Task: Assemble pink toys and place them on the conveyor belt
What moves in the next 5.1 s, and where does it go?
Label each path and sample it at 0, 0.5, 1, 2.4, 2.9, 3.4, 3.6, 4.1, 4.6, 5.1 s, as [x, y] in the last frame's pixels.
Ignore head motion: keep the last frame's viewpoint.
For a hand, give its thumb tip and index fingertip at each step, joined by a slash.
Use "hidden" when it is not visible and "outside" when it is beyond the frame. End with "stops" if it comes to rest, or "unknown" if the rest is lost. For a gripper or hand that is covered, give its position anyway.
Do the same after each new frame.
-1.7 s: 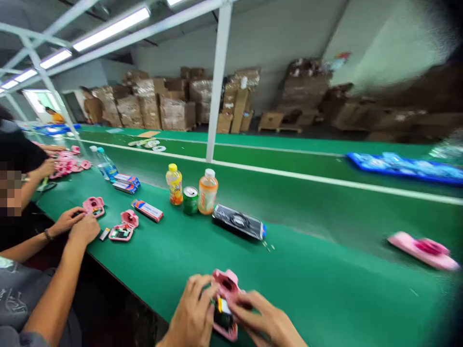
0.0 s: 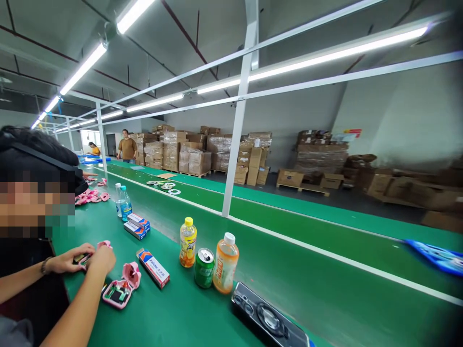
left hand: [148, 245]/[152, 238] [182, 342]/[192, 333] outside outside unknown

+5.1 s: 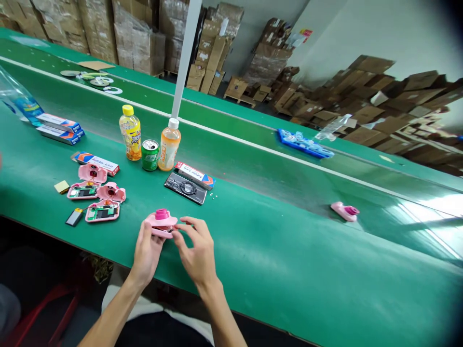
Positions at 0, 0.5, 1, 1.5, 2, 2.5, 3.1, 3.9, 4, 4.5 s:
pink toy camera: [162, 224] [161, 224] [161, 226] [161, 222] [166, 221] [188, 237] [245, 173] [257, 180] stops
left hand: [148, 218]/[159, 214] [148, 223]/[154, 214] [147, 220]/[153, 213] [150, 218]/[154, 214] [150, 219]/[153, 213] [166, 235]/[171, 223] [122, 229]/[113, 221] [127, 228]/[127, 226] [126, 228]/[127, 226] [127, 217]/[98, 207]
right hand: [174, 226]/[173, 225] [159, 232]/[163, 222] [161, 236]/[166, 230] [164, 234]/[167, 227] [171, 230]/[174, 222] [197, 244]/[202, 246] [246, 168]/[252, 166] [210, 187]/[204, 181] [211, 186]/[204, 180] [217, 184]/[214, 171]

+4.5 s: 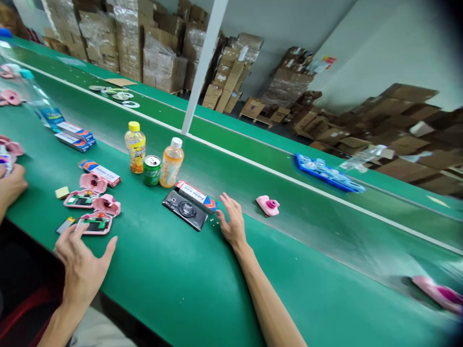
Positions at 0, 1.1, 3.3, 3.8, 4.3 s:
pink toy camera: [98, 217] [160, 250] hidden hidden [156, 258]
small silver battery: [66, 226] [125, 259] hidden hidden [145, 267]
left hand: [113, 236]/[86, 220] [126, 262]/[129, 259] unknown
right hand: [217, 211]/[216, 196] [128, 264]/[126, 247] unknown

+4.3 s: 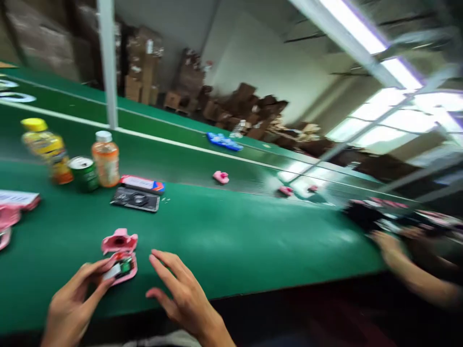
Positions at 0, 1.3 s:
left hand: [108, 277]/[107, 263] [100, 273]/[106, 266]
right hand: [153, 290]/[150, 261] [124, 270]/[115, 273]

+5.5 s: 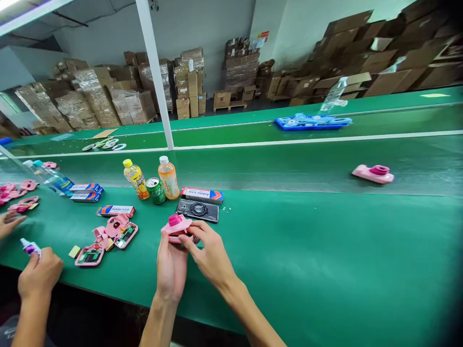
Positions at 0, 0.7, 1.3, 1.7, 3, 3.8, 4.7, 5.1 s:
pink toy camera: [177, 227] [180, 238] [233, 206] [268, 185] stops
pink toy camera: [122, 231] [122, 231] [122, 231] [121, 230] [181, 248] [180, 252] [168, 262] [169, 270]
small silver battery: hidden hidden hidden hidden hidden [152, 256] [149, 261] [164, 273]
yellow adhesive pad: [108, 244] [108, 244] hidden hidden [160, 258] [153, 263] hidden hidden
left hand: [33, 249]/[44, 266] [34, 248]/[61, 251] [122, 242]/[116, 234] [124, 244]/[130, 243] [159, 258]/[161, 253] [158, 261]/[156, 254] [153, 266]/[147, 258] [159, 278]/[166, 269]
right hand: [181, 235]/[177, 232] [190, 238]/[192, 238] unknown

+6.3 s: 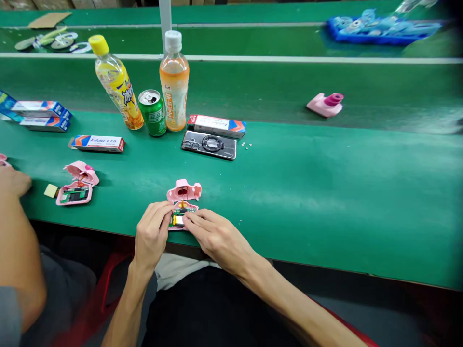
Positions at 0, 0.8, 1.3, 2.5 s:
pink toy camera: [183, 205] [185, 207] [183, 210] [173, 164]
left hand: [169, 212]/[177, 209] [177, 229]/[184, 213] [177, 231]/[183, 219] [151, 164]/[163, 157]
right hand: [190, 225]/[182, 223] [203, 211]/[206, 215] [152, 183]/[171, 185] [180, 174]/[174, 175]

